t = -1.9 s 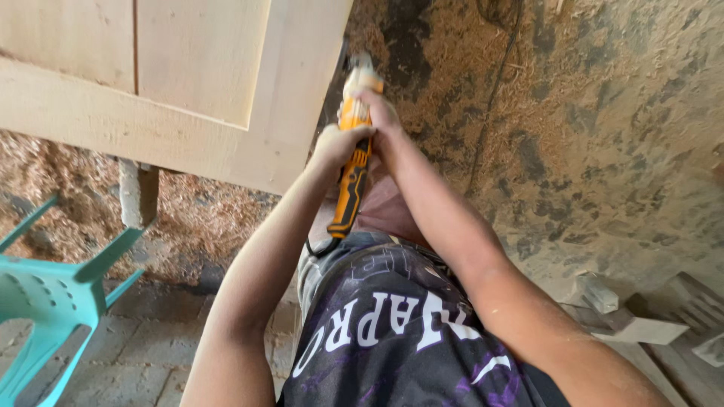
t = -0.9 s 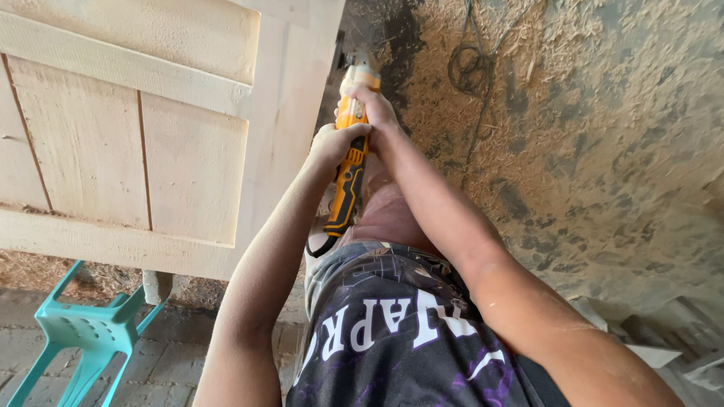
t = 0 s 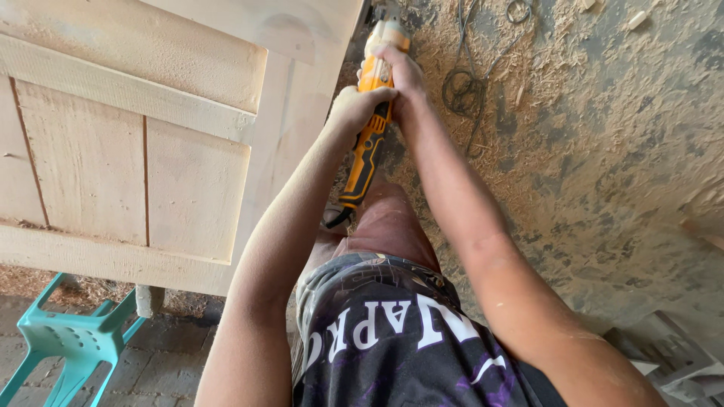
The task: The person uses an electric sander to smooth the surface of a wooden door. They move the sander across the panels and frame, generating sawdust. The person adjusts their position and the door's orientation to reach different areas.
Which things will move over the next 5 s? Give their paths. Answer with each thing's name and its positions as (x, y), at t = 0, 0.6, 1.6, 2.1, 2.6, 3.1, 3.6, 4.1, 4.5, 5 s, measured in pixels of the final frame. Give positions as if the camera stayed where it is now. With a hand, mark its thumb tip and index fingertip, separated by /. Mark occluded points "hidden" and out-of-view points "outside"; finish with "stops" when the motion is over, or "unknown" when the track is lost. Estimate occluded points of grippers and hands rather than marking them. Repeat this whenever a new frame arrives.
orange electric disc sander: (374, 104) (361, 131) (353, 229) (347, 252) (311, 207) (191, 221) (134, 233) (146, 231) (143, 232) (142, 237)
left hand: (391, 93)/(376, 105) (378, 127)/(367, 134) (349, 282)/(335, 275) (342, 310)/(336, 305) (329, 275)/(315, 261) (255, 263)/(245, 253) (215, 260)/(210, 257) (221, 260)/(211, 255) stops
right hand: (375, 53)/(373, 55) (362, 86)/(357, 89) (373, 179)/(373, 169) (367, 212)/(361, 190) (310, 192)/(305, 177) (292, 218)/(289, 199) (293, 228)/(294, 212) (280, 242)/(280, 212) (278, 259)/(258, 222) (278, 250)/(265, 212)

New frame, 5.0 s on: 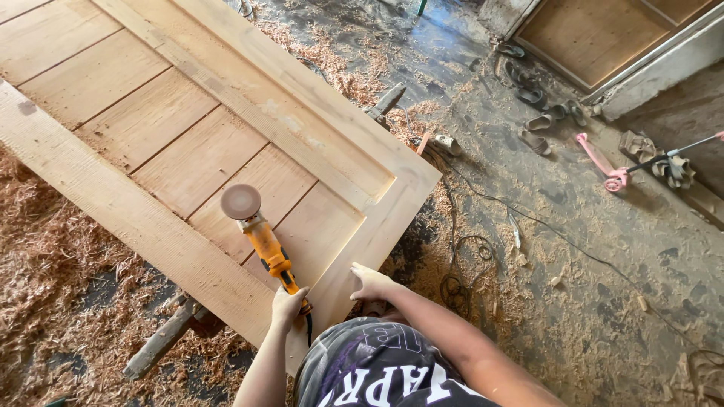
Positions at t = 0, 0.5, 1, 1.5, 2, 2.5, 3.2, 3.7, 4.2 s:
left hand: (306, 287)/(297, 287) (306, 287)/(296, 286) (306, 287)/(296, 287) (306, 287)/(297, 285) (306, 285)/(298, 285) (306, 285)/(298, 285) (329, 289)/(302, 291) (354, 302)/(321, 303) (357, 303)/(323, 305)
right hand: (352, 299)/(352, 266) (354, 297)/(353, 267) (354, 296)/(353, 265) (353, 294)/(354, 264) (353, 293)/(354, 262) (358, 296)/(354, 267) (388, 246)/(378, 219) (390, 222)/(389, 201) (417, 180)/(428, 160)

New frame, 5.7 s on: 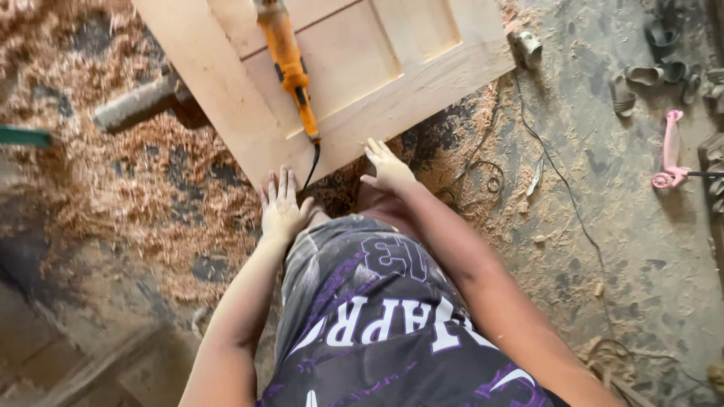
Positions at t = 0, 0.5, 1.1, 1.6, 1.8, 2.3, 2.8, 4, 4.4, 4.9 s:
orange electric disc sander: (284, 52) (284, 52) (284, 52) (284, 52) (284, 52) (284, 52) (284, 52) (276, 48) (271, 45) (297, 66)
left hand: (312, 201)/(288, 173) (311, 197)/(289, 169) (317, 186)/(287, 170) (321, 176)/(286, 168) (322, 175)/(287, 168) (324, 178)/(287, 171) (312, 170)/(289, 162) (308, 97)/(276, 85) (304, 102)/(286, 93) (322, 138)/(315, 139)
right hand: (362, 183)/(366, 147) (366, 174)/(371, 141) (391, 155)/(392, 117) (435, 91)/(435, 90) (472, 49)/(473, 44) (446, 86)/(447, 80) (396, 133)/(400, 119) (399, 219)/(413, 214) (394, 176)/(406, 167) (339, 107)/(332, 121)

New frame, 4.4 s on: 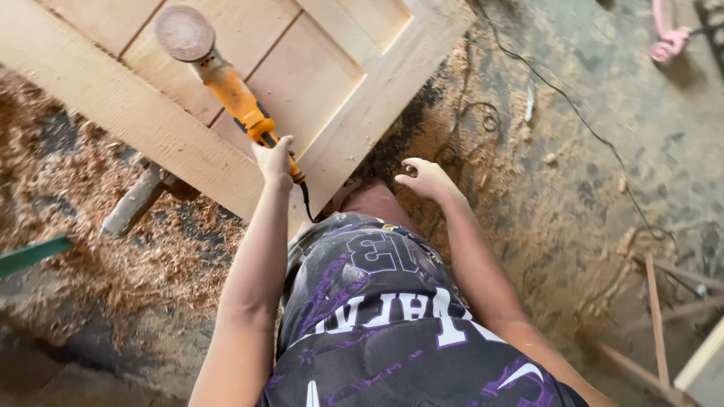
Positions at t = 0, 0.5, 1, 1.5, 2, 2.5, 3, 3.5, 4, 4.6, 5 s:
orange electric disc sander: (238, 101) (272, 118) (433, 89) (627, 88) outside outside outside outside outside outside outside
left hand: (288, 140)/(267, 136) (320, 172)/(314, 176) (424, 175)/(418, 161) (556, 151)/(546, 133) (663, 2)/outside outside outside outside outside outside outside
right hand: (398, 180)/(406, 164) (324, 135)/(321, 147) (458, 81)/(412, 78) (649, 87)/(626, 59) outside outside outside outside outside outside outside

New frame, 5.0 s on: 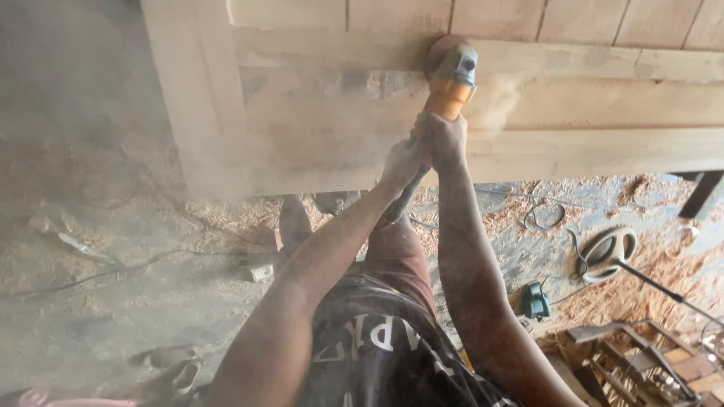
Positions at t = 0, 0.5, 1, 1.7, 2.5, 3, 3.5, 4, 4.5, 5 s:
orange electric disc sander: (442, 113) (378, 111) (279, 97) (352, 111) (332, 109) (382, 109) (249, 113) (317, 112) (306, 109) (264, 109)
left hand: (423, 136)/(423, 157) (373, 137)/(377, 154) (271, 125)/(299, 149) (338, 129)/(356, 155) (321, 134)/(345, 159) (371, 127)/(383, 149) (246, 143)/(278, 162) (306, 138)/(331, 157) (297, 137)/(324, 154) (259, 135)/(295, 151)
right hand: (427, 117)/(428, 109) (356, 112)/(364, 107) (259, 111)/(271, 100) (329, 115)/(335, 114) (315, 122)/(326, 112) (362, 112)/(367, 109) (233, 132)/(247, 116) (296, 127)/(305, 117) (286, 126)/(295, 115) (249, 128)/(262, 110)

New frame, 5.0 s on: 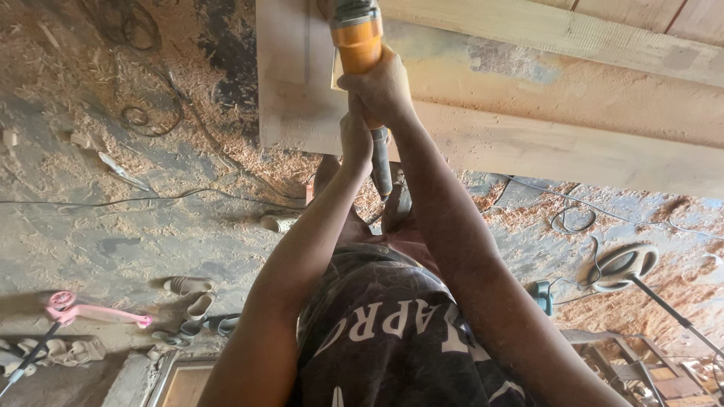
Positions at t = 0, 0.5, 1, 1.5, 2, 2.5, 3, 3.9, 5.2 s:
orange electric disc sander: (362, 62) (521, 97) (520, 87) (364, 55) (473, 86) (598, 116) (498, 79) (409, 85) (381, 69)
left hand: (351, 90)/(381, 113) (503, 120)/(495, 143) (494, 106)/(490, 141) (352, 92)/(377, 98) (453, 110)/(467, 131) (570, 131)/(549, 155) (475, 100)/(483, 131) (391, 110)/(410, 131) (364, 96)/(390, 120)
right hand: (345, 81)/(361, 63) (501, 92)/(501, 95) (501, 90)/(503, 86) (352, 75)/(370, 52) (458, 98)/(470, 84) (585, 115)/(586, 113) (479, 86)/(486, 83) (390, 97)/(401, 85) (362, 83)/(378, 70)

